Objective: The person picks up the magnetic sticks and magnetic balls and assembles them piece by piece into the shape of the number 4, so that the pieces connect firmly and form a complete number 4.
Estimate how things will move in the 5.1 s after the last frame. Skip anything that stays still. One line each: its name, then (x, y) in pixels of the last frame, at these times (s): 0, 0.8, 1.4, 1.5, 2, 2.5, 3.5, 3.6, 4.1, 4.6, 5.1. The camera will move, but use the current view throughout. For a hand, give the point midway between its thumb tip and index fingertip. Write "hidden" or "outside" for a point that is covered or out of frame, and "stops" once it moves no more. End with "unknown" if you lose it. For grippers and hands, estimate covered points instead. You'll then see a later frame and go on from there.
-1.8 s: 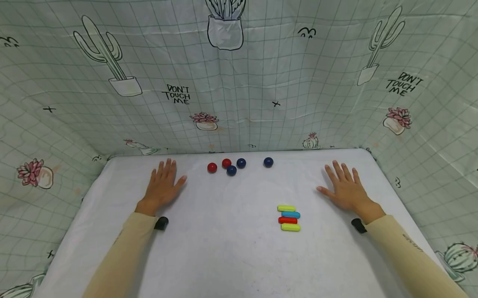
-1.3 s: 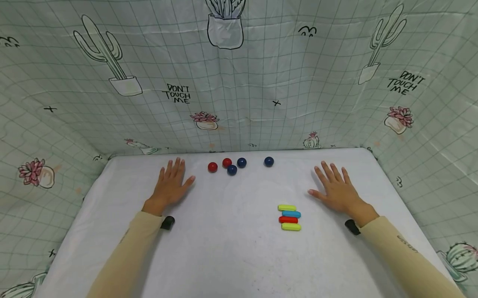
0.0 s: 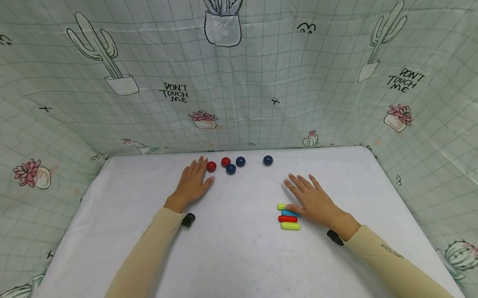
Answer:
red magnetic ball: (211, 166) (213, 167) (213, 176) (214, 179) (224, 192) (231, 202) (235, 208) (234, 208) (230, 205) stops
yellow magnetic stick: (283, 207) (284, 206) (285, 203) (284, 202) (268, 201) (255, 204) (246, 208) (246, 207) (245, 205) stops
left hand: (212, 168) (216, 168) (217, 176) (217, 179) (227, 193) (234, 203) (238, 208) (238, 208) (234, 206) stops
right hand: (288, 193) (286, 203) (286, 203) (284, 202) (271, 201) (258, 204) (249, 206) (250, 204) (267, 172) (268, 164) (269, 165)

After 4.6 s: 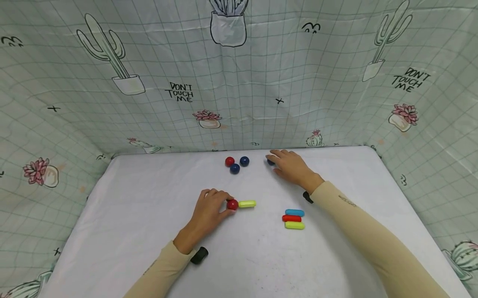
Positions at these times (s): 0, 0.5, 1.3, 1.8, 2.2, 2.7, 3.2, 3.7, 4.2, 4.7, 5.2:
yellow magnetic stick: (247, 204) (247, 204) (246, 203) (247, 203) (248, 204) (247, 205) (243, 208) (239, 207) (233, 209) (227, 211) (226, 210)
dark blue magnetic ball: (271, 161) (273, 163) (271, 187) (266, 199) (264, 202) (262, 204) (258, 209) (252, 214) (242, 221) (228, 227) (226, 227)
left hand: (236, 205) (235, 205) (234, 205) (235, 205) (236, 206) (236, 206) (232, 205) (230, 201) (228, 197) (230, 201) (230, 201)
right hand: (272, 163) (273, 165) (271, 187) (265, 200) (262, 202) (260, 204) (255, 210) (251, 213) (243, 219) (234, 226) (253, 216)

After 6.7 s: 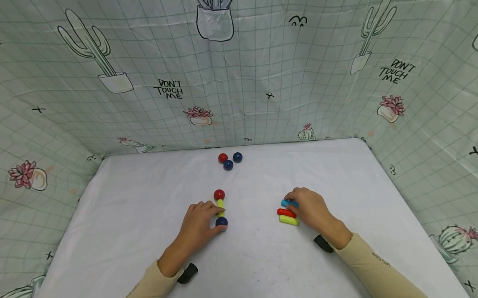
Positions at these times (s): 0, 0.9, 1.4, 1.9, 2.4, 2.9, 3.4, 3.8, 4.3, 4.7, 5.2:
light blue magnetic stick: (289, 204) (252, 216) (239, 222) stops
right hand: (287, 204) (250, 217) (237, 223) (233, 222) (236, 215) (246, 180) (244, 169) (241, 163) (240, 162) (241, 160) (244, 163)

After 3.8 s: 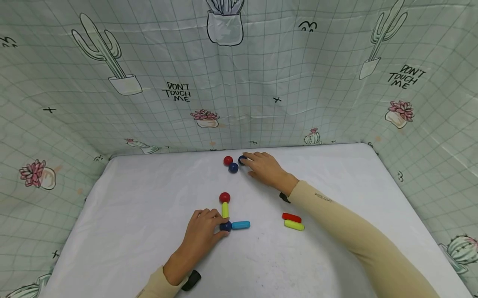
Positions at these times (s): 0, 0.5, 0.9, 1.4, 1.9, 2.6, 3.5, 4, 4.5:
dark blue magnetic ball: (243, 160) (242, 160) (244, 160) (248, 163) (254, 177) (260, 208) (255, 222) stops
right hand: (247, 166) (245, 165) (246, 162) (249, 166) (255, 179) (260, 209) (255, 222) (262, 213) (286, 204)

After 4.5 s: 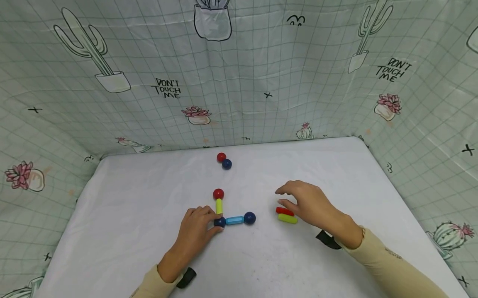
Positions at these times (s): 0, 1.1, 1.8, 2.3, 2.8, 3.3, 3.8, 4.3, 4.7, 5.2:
yellow magnetic stick: (288, 219) (287, 218) (286, 222) (280, 222) (263, 208) (252, 200) (248, 201) stops
right hand: (279, 198) (292, 217) (287, 223) (279, 223) (263, 209) (254, 197) (249, 198) stops

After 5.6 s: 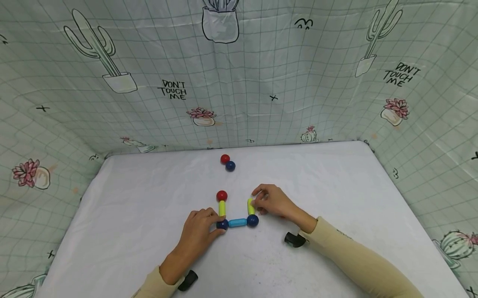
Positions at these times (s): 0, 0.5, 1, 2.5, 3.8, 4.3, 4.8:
dark blue magnetic ball: (230, 166) (230, 166) (230, 166) (230, 166) (239, 172) (247, 182) (251, 188)
right hand: (254, 199) (254, 186) (249, 176) (234, 163) (241, 171) (248, 181) (252, 186)

